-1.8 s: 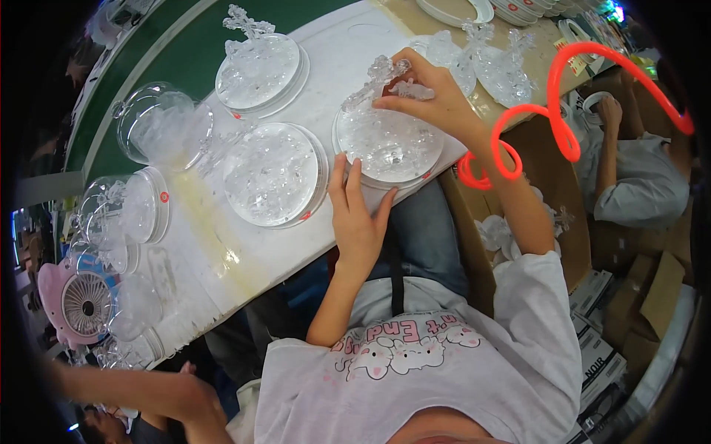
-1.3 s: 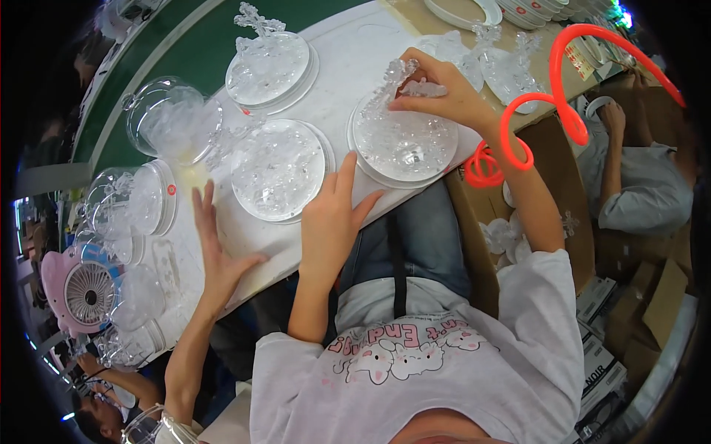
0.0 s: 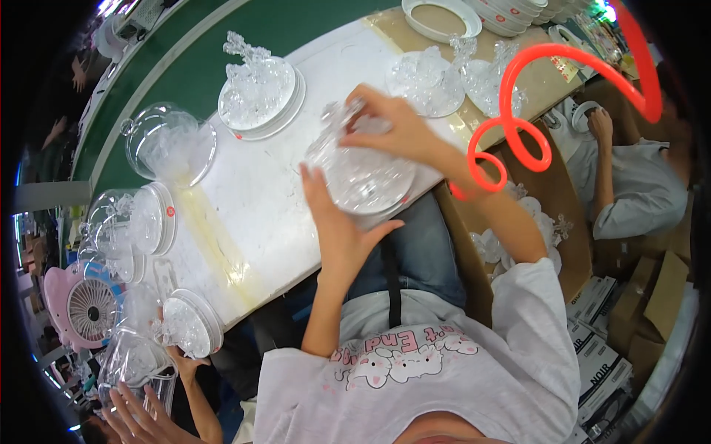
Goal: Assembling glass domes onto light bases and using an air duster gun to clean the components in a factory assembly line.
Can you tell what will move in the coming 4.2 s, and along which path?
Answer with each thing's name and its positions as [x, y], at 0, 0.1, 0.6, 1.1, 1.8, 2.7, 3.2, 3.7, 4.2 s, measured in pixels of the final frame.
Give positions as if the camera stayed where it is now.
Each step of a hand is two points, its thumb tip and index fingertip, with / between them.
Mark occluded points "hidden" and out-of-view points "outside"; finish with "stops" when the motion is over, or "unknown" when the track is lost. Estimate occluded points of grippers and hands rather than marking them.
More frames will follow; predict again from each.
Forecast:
clear cross ornament on white round base: [364, 169] [334, 186] [234, 235] [221, 236] stops
white ring light base: [441, 18] [441, 18] [441, 18] [451, 15] [341, 155] [332, 170] [324, 177] [321, 174] [335, 180]
clear cross ornament on disc: [427, 81] [427, 81] [427, 81] [427, 81] [427, 81] [427, 81] [422, 104] [415, 97] [327, 164]
left hand: [397, 222]/[316, 168] [377, 223]/[288, 194] [271, 259]/[196, 257] [260, 261]/[192, 274] [387, 213]/[356, 173] [339, 222]/[345, 206] [355, 217]/[292, 180] [357, 215]/[280, 173] [363, 218]/[285, 165]
right hand: [346, 144]/[351, 112] [312, 163]/[318, 130] [235, 191]/[223, 152] [420, 26]/[424, 22] [405, 160]/[400, 160] [438, 99]/[442, 74] [461, 87]/[467, 55] [457, 60]/[453, 58] [342, 112]/[337, 102]

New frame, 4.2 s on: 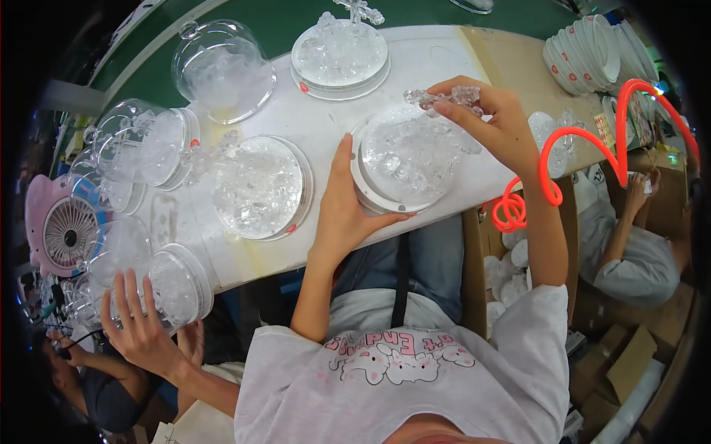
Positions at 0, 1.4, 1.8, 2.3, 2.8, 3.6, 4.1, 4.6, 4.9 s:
white ring light base: [398, 169] [403, 177] [405, 171] [405, 171] [355, 160] [346, 157] stops
clear cross ornament on disc: [413, 152] [409, 161] [412, 160] [405, 158] [353, 147] [340, 147] stops
white ring light base: hidden hidden hidden hidden hidden [619, 66] [605, 44] [608, 44] [615, 40]
left hand: [408, 215]/[348, 136] [402, 214]/[352, 135] [400, 211]/[355, 136] [403, 213]/[344, 134] [352, 229]/[275, 184] [424, 233]/[425, 203] [430, 224]/[438, 196] [435, 219]/[436, 197] [433, 219]/[434, 200]
right hand: [441, 108]/[434, 96] [405, 116]/[406, 99] [402, 112]/[408, 94] [451, 187]/[455, 98] [394, 187]/[393, 109] [502, 100]/[508, 72] [589, 55]/[599, 54] [592, 52]/[599, 58] [610, 50]/[613, 50]

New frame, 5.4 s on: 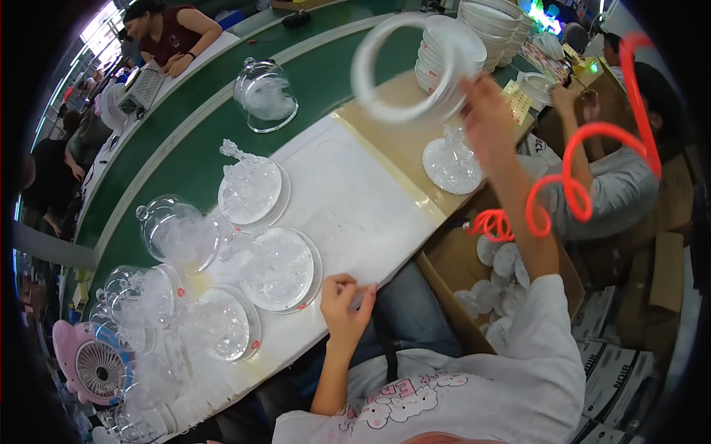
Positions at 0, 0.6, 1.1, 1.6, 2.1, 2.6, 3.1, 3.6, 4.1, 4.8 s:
white ring light base: [409, 69] [367, 227] [368, 229] [364, 216] [373, 219] [379, 222] [380, 222] hidden hidden [373, 225]
clear cross ornament on disc: [452, 162] [452, 162] [447, 171] [428, 169] [378, 204] [377, 211] [378, 211] [380, 211] [381, 213] [375, 212]
left hand: [376, 290]/[364, 274] [372, 268]/[402, 233] [394, 267]/[384, 252] [392, 248]/[327, 217] [395, 245]/[326, 210] [396, 247]/[333, 209] [397, 247]/[335, 209] unknown
right hand: [464, 82]/[453, 73] [488, 133]/[480, 118] [449, 148]/[449, 129] [438, 143]/[440, 133] [370, 171]/[367, 159] [354, 185]/[352, 175] [358, 189]/[349, 173] [360, 189]/[352, 175] [357, 189]/[352, 181] [391, 188]/[365, 132]

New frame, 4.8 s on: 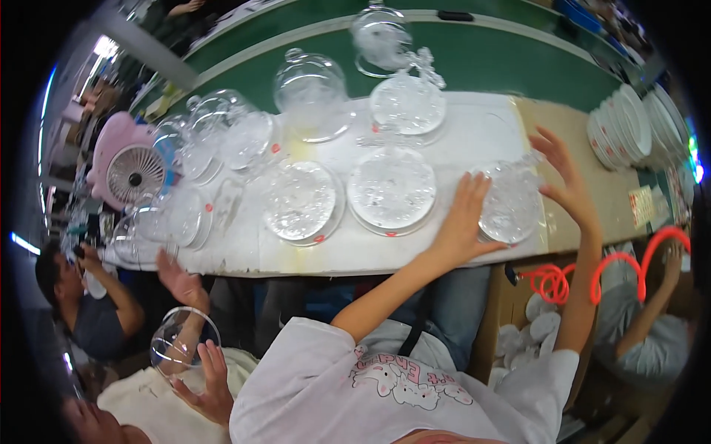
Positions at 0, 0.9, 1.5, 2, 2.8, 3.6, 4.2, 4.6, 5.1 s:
white ring light base: [392, 196] [392, 196] [346, 193] [312, 186] [327, 204] stops
clear cross ornament on disc: [391, 185] [391, 185] [342, 182] [304, 180] [322, 188] stops
white ring light base: [503, 210] [493, 209] [439, 214] [396, 211] [408, 211] stops
clear cross ornament on disc: [510, 201] [502, 199] [441, 202] [395, 201] [408, 200] stops
blue air duster gun with orange coiled hose: [511, 274] hidden hidden hidden hidden [448, 233] [498, 294] [499, 294] [499, 348]
left hand: [501, 247]/[487, 179] [453, 243]/[417, 185] [383, 231]/[314, 185] [370, 225]/[312, 197] [519, 297]/[513, 240] [482, 277]/[478, 295] [545, 289]/[546, 271] [554, 305]/[557, 305] [539, 346]/[533, 348]
right hand: [538, 192]/[541, 132] [518, 245]/[533, 176] [462, 251]/[480, 168] [410, 251]/[438, 174] [519, 324]/[526, 318] [487, 252]/[465, 251] [519, 300]/[532, 310] [518, 338]/[534, 318] [518, 361]/[521, 345]

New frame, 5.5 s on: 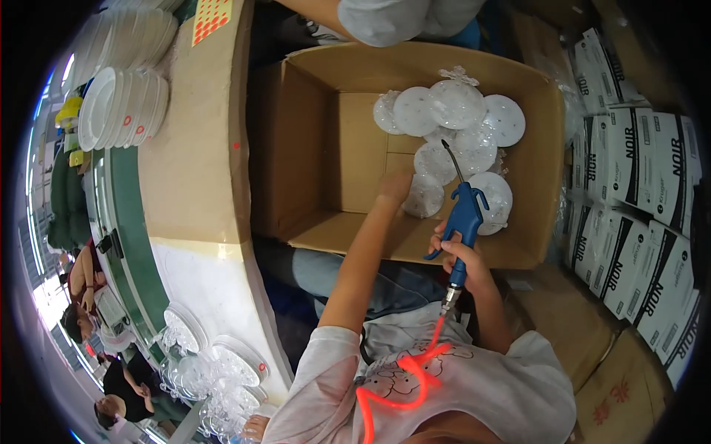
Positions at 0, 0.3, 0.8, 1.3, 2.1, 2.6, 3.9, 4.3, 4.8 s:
blue air duster gun with orange coiled hose: [463, 220] [453, 220] [431, 209] [422, 208] [411, 214] [378, 237] [397, 223] [388, 225] [379, 234]
clear cross ornament on disc: [422, 195] [430, 199] [355, 192] [350, 240] [325, 146] [332, 152] [334, 160] stops
left hand: [407, 193]/[403, 181] [416, 193]/[413, 183] [337, 189]/[335, 184] [336, 226]/[327, 209] [293, 150]/[312, 131] [306, 147]/[322, 135] [311, 152]/[324, 143] unknown
right hand: [446, 242]/[438, 228] [426, 248]/[421, 231] [415, 234]/[415, 212] [404, 234]/[410, 215] [401, 238]/[389, 224] [374, 265]/[371, 259] [393, 248]/[393, 245] [388, 249]/[389, 249] [383, 258]/[383, 256]

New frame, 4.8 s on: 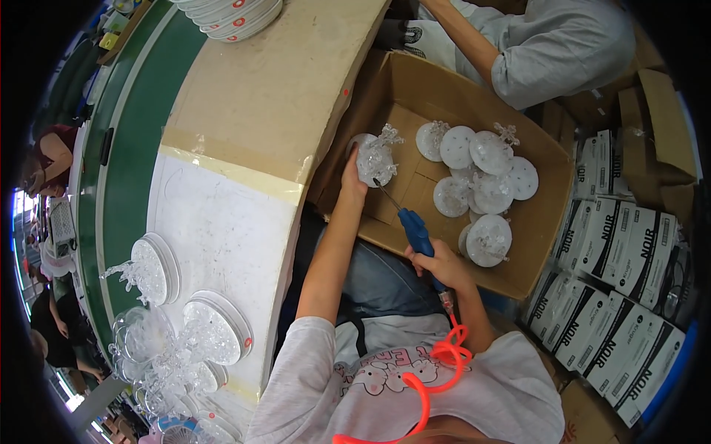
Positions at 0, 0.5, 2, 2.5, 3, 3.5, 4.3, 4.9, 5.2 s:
blue air duster gun with orange coiled hose: [416, 233] [406, 233] [411, 239] [423, 223] [462, 233] [456, 230] [454, 228] stops
clear cross ornament on disc: [374, 160] [376, 160] [373, 160] [371, 160] [386, 161] [257, 158] [226, 181] stops
left hand: [357, 143]/[369, 141] [350, 143]/[370, 139] [347, 145]/[365, 139] [347, 144]/[365, 139] [363, 140]/[376, 141] [204, 181]/[229, 150] [180, 219]/[179, 208] [206, 222]/[175, 222] [392, 206]/[389, 187]
right hand: [414, 255]/[411, 256] [404, 255]/[404, 253] [409, 259]/[408, 257] [418, 244]/[416, 244] [450, 241]/[441, 240] [449, 238]/[436, 237] stops

